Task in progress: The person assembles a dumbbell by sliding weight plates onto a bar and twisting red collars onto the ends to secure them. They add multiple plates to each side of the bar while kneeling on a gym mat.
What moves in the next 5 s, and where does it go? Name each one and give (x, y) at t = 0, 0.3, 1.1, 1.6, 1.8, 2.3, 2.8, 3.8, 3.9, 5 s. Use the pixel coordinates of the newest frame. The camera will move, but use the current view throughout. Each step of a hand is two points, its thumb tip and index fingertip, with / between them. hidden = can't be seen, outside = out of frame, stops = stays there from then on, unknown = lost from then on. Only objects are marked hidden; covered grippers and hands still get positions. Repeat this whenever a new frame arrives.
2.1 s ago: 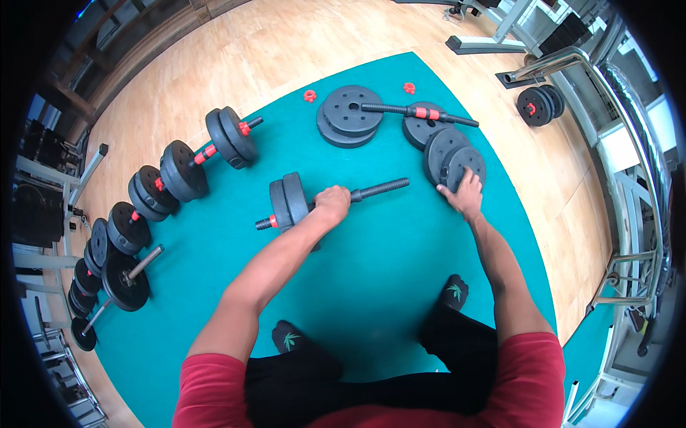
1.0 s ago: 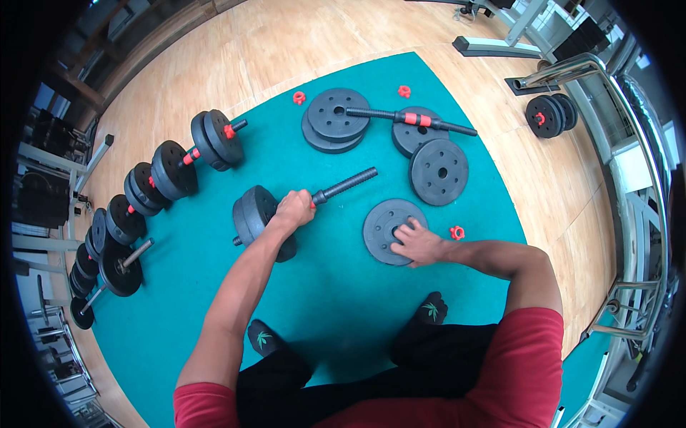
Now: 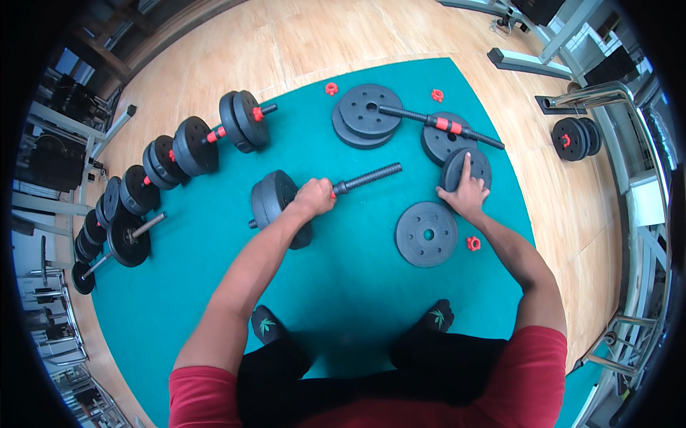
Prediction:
adjustable dumbbell with red-banded handle: (322, 195) (321, 193) (322, 193) (325, 198) (326, 203) (306, 217) (307, 211) stops
gray weight plate: (427, 234) (427, 234) (427, 234) (427, 234) (427, 234) (427, 234) (427, 234) (427, 234) (427, 234) (377, 183)
gray weight plate: (466, 179) (455, 211) (429, 234) (448, 207) (452, 197) (390, 176) (376, 172) (335, 198) stops
left hand: (332, 199)/(326, 193) (330, 198)/(325, 192) (331, 198)/(327, 195) (334, 203)/(330, 198) (334, 209)/(329, 204) (313, 221)/(308, 216) (314, 217)/(313, 212) stops
right hand: (442, 192)/(471, 155) (444, 250)/(438, 200) (420, 272)/(412, 227) (447, 248)/(436, 200) (446, 233)/(442, 184) (396, 178)/(391, 159) (381, 165)/(385, 138) (340, 188)/(339, 170) (352, 189)/(351, 171) (386, 171)/(391, 151)

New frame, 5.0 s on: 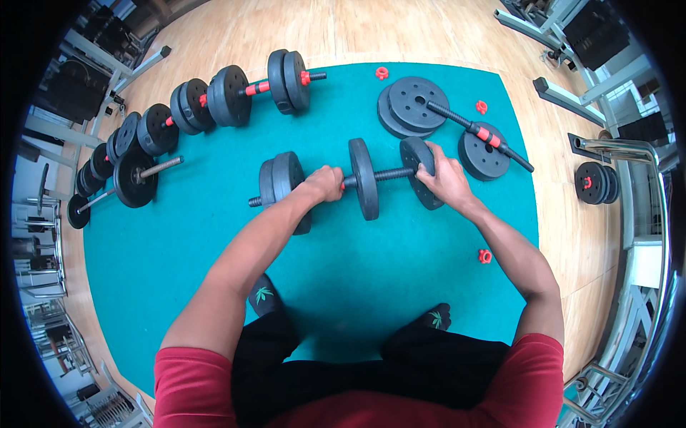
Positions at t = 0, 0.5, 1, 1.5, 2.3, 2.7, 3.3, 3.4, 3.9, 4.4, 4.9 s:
gray weight plate: (422, 173) (376, 180) (380, 179) stops
red screw collar: (485, 257) (485, 257) (485, 257) (451, 211) (413, 169) (412, 171) stops
right hand: (424, 165)/(432, 147) (389, 164)/(385, 146) (446, 219)/(462, 204) (448, 221)/(456, 205) (413, 178)/(411, 163) (410, 157)/(412, 174) (419, 160)/(412, 168) (419, 160)/(415, 172) (426, 146)/(417, 174) (421, 159)/(411, 172) (425, 188)/(411, 186)

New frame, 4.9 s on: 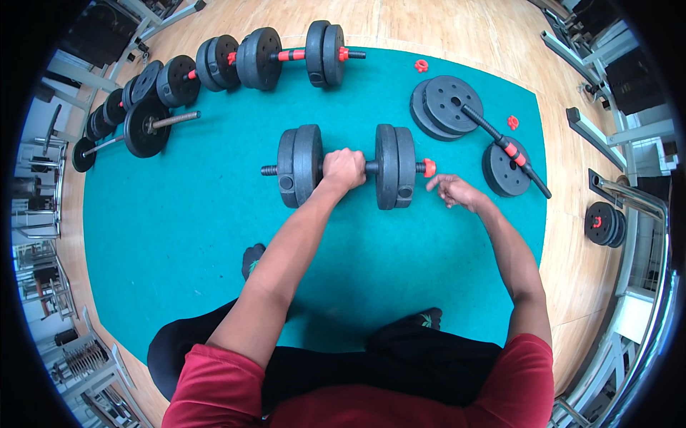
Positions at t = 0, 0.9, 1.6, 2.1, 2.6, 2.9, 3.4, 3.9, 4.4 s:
right hand: (442, 189)/(428, 185) (425, 159)/(425, 148) (429, 158)/(429, 154) (443, 147)/(430, 155) (436, 172)/(428, 155) (432, 179)/(430, 155) stops

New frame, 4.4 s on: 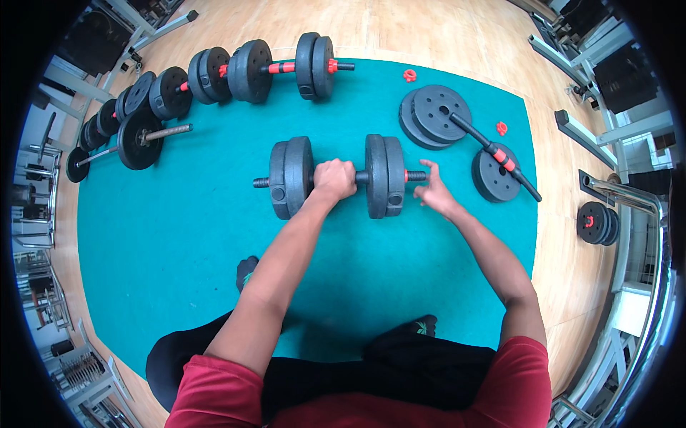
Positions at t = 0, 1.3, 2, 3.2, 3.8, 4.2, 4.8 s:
gray weight plate: (394, 177) (392, 178) (393, 168) (379, 163) (399, 176) (395, 198) (403, 175)
gray weight plate: (376, 177) (374, 177) (374, 169) (360, 166) (380, 176) (377, 195) (383, 174)
red screw collar: (406, 175) hidden hidden (392, 170) hidden hidden hidden
left hand: (348, 185)/(345, 179) (347, 184)/(342, 177) (345, 178)/(342, 173) (343, 176)/(338, 173) (354, 182)/(350, 177) (329, 181)/(328, 163) (315, 180)/(317, 159)
right hand: (420, 191)/(420, 162) (405, 180)/(403, 172) (399, 173)/(401, 160) (394, 164)/(396, 155) (408, 184)/(402, 163) (378, 184)/(363, 140) (328, 188)/(335, 181)

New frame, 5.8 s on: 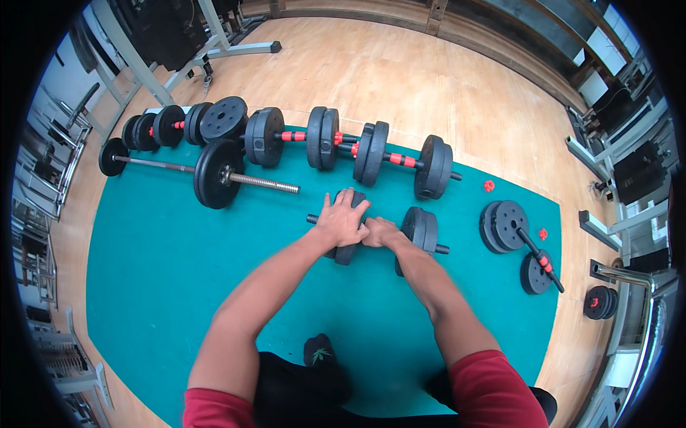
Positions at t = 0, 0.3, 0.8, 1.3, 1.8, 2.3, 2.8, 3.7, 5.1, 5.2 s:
adjustable dumbbell with red-banded handle: (379, 232) (381, 228) (380, 218) stops
gray weight plate: (428, 242) (428, 233) (422, 225) (419, 226) (417, 228) (421, 241) (421, 229) stops
black dumbbell bar with red bands: (544, 263) (544, 263) (544, 263) (544, 263) (544, 263) (541, 259) (530, 255) (539, 281) (530, 312) (530, 312)
gray weight plate: (511, 225) (511, 225) (511, 225) (511, 225) (511, 225) (511, 225) (511, 225) (503, 224) (469, 264) (469, 265)
left hand: (364, 227)/(365, 202) (364, 212)/(367, 192) (368, 195)/(365, 184) (390, 219)/(392, 209) (407, 198)/(404, 195) (463, 228)/(461, 226) (479, 243)/(486, 232) (494, 254)/(509, 224) (464, 293)/(479, 262) (463, 294)/(478, 263)
right hand: (366, 237)/(369, 230) (368, 236)/(369, 226) (412, 234)/(430, 205) (411, 234)/(431, 204) (452, 246)/(457, 228) (528, 258)/(533, 246) (509, 248)/(504, 247) (524, 270)/(523, 272) (523, 317)/(529, 309) (524, 317)/(529, 309)

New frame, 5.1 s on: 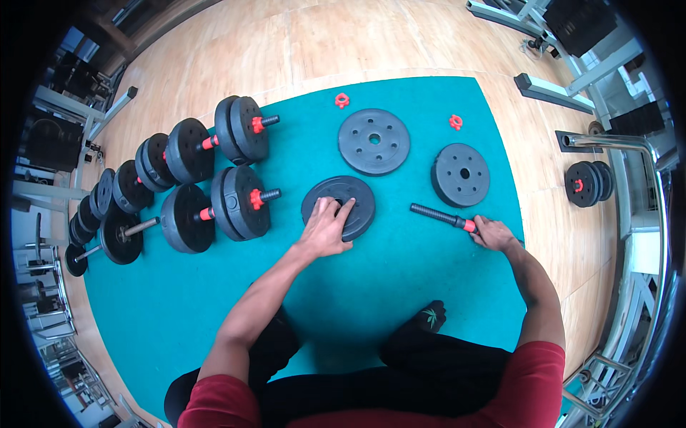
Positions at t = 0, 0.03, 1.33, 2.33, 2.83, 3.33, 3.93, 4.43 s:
black dumbbell bar with red bands: (478, 228) (478, 228) (466, 220) (429, 205) (410, 191) (437, 211) hidden outside
gray weight plate: (338, 208) (340, 207) (329, 194) stops
large gray weight plate: (374, 141) (374, 141) (379, 140) (399, 188) (388, 183) (390, 200) hidden hidden
left hand: (348, 242)/(351, 199) (349, 243)/(352, 200) (391, 177)/(391, 139) (392, 161)/(393, 163) (390, 171)/(382, 172) (362, 213)/(361, 201) outside outside
right hand: (472, 236)/(478, 224) (473, 236)/(478, 223) (457, 227)/(467, 218) (416, 213)/(432, 203) (396, 197)/(403, 191) (406, 211)/(414, 202) unknown

